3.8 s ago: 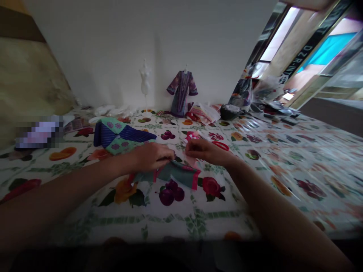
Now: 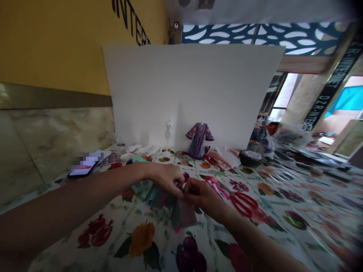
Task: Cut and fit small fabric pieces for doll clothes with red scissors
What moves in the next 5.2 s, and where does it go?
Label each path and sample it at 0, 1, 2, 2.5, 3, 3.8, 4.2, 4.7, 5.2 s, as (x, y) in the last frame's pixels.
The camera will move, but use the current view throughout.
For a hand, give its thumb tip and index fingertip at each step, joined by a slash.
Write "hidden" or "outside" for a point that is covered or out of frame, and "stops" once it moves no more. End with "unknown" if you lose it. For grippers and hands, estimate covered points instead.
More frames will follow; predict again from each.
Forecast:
grey-green doll garment with pink trim: (162, 197) (167, 201) (171, 192) stops
small pale pink fabric piece: (187, 213) (192, 214) (192, 207) (191, 203) (189, 201) (198, 203) (194, 202) (191, 203) (198, 210)
left hand: (182, 199)/(175, 192) (185, 201)/(181, 195) (183, 185)/(179, 181) (183, 188)/(179, 186) (183, 188)/(181, 188) (183, 187)/(180, 186) (185, 187)/(179, 186) (186, 187)/(182, 187) (190, 193)/(182, 188)
right hand: (181, 196)/(188, 196) (185, 198)/(192, 197) (186, 194)/(194, 199) (187, 193)/(192, 196) (186, 194)/(192, 195) (191, 191)/(192, 193) (187, 194)/(192, 195) stops

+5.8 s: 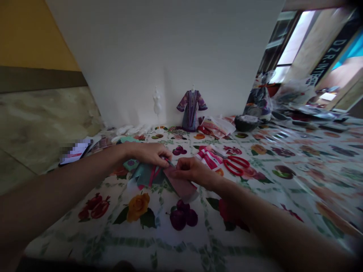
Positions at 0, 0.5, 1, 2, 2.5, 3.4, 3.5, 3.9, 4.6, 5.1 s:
grey-green doll garment with pink trim: (152, 175) (154, 179) (154, 184) (155, 182) (157, 179) (164, 178) (165, 178) (165, 181) (168, 181) (168, 182)
small pale pink fabric piece: (181, 184) (179, 190) (182, 192) (181, 188) (183, 188) (189, 178) (189, 178) (190, 178) (191, 181) (189, 178)
left hand: (168, 167)/(164, 167) (165, 172)/(164, 173) (168, 177)/(166, 176) (168, 173)/(166, 174) (169, 170)/(168, 171) (171, 166)/(168, 168) (170, 164)/(169, 164) (169, 173)/(168, 174) (178, 171)/(178, 171) (176, 173)/(173, 172)
right hand: (169, 174)/(180, 174) (170, 182)/(177, 180) (173, 185)/(177, 180) (172, 173)/(176, 173) (174, 179)/(180, 176) (181, 173)/(192, 173) (180, 171)/(191, 173) (180, 168)/(186, 168) (186, 171)/(184, 168) (192, 168)/(192, 166)

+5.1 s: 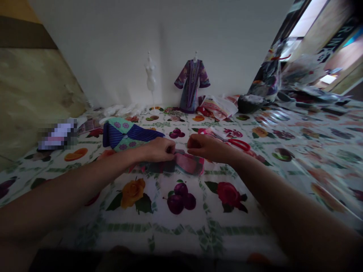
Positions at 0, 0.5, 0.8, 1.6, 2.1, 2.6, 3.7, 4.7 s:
left hand: (173, 157)/(170, 156) (172, 154)/(169, 153) (174, 156)/(170, 155) (175, 151)/(169, 150) (177, 151)/(170, 151) (176, 152)/(170, 151) (177, 160)/(171, 157) (170, 158)/(170, 155)
right hand: (190, 151)/(191, 150) (191, 152)/(193, 151) (195, 155)/(196, 152) (199, 162)/(194, 157) (197, 154)/(196, 150) (196, 160)/(195, 158) (203, 162)/(201, 161) (203, 162)/(201, 161)

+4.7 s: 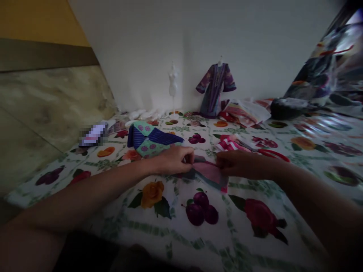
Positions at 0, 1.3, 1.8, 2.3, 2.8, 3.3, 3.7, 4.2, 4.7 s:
grey-green doll garment with pink trim: (184, 175) (180, 167) (180, 169) (183, 169) (181, 167) (183, 168) stops
small pale pink fabric piece: (209, 173) (210, 173) (201, 167) (214, 154) (210, 154) (208, 154) (206, 149) (194, 142) (194, 142)
left hand: (190, 164)/(190, 161) (166, 155)/(165, 154) (169, 160)/(166, 157) (168, 163)/(165, 164) (166, 164)/(165, 165) (169, 163)/(167, 166) (170, 163)/(166, 166) (169, 166)/(170, 167) unknown
right hand: (227, 172)/(224, 171) (214, 168)/(220, 167) (213, 167)/(216, 170) (211, 149)/(218, 152) (212, 151)/(217, 154) (211, 149)/(210, 148) (217, 144)/(211, 143) (214, 145)/(207, 138) (225, 151)/(227, 149)

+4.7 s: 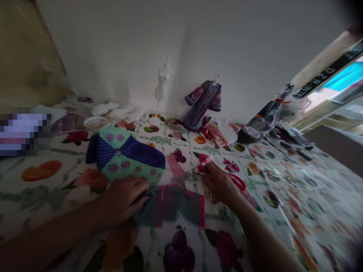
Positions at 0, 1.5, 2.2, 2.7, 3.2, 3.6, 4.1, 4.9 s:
white fabric sheet printed with pink and green shapes: (205, 165) (195, 184) (185, 168) (205, 198) (211, 203) (203, 195) (203, 191) (182, 183)
right hand: (203, 176)/(205, 175) (221, 166)/(218, 159) (214, 167)/(209, 165) (219, 189)/(212, 186) (209, 176)/(197, 177) (213, 173)/(212, 175) (218, 168)/(217, 168) (211, 183)/(205, 174)

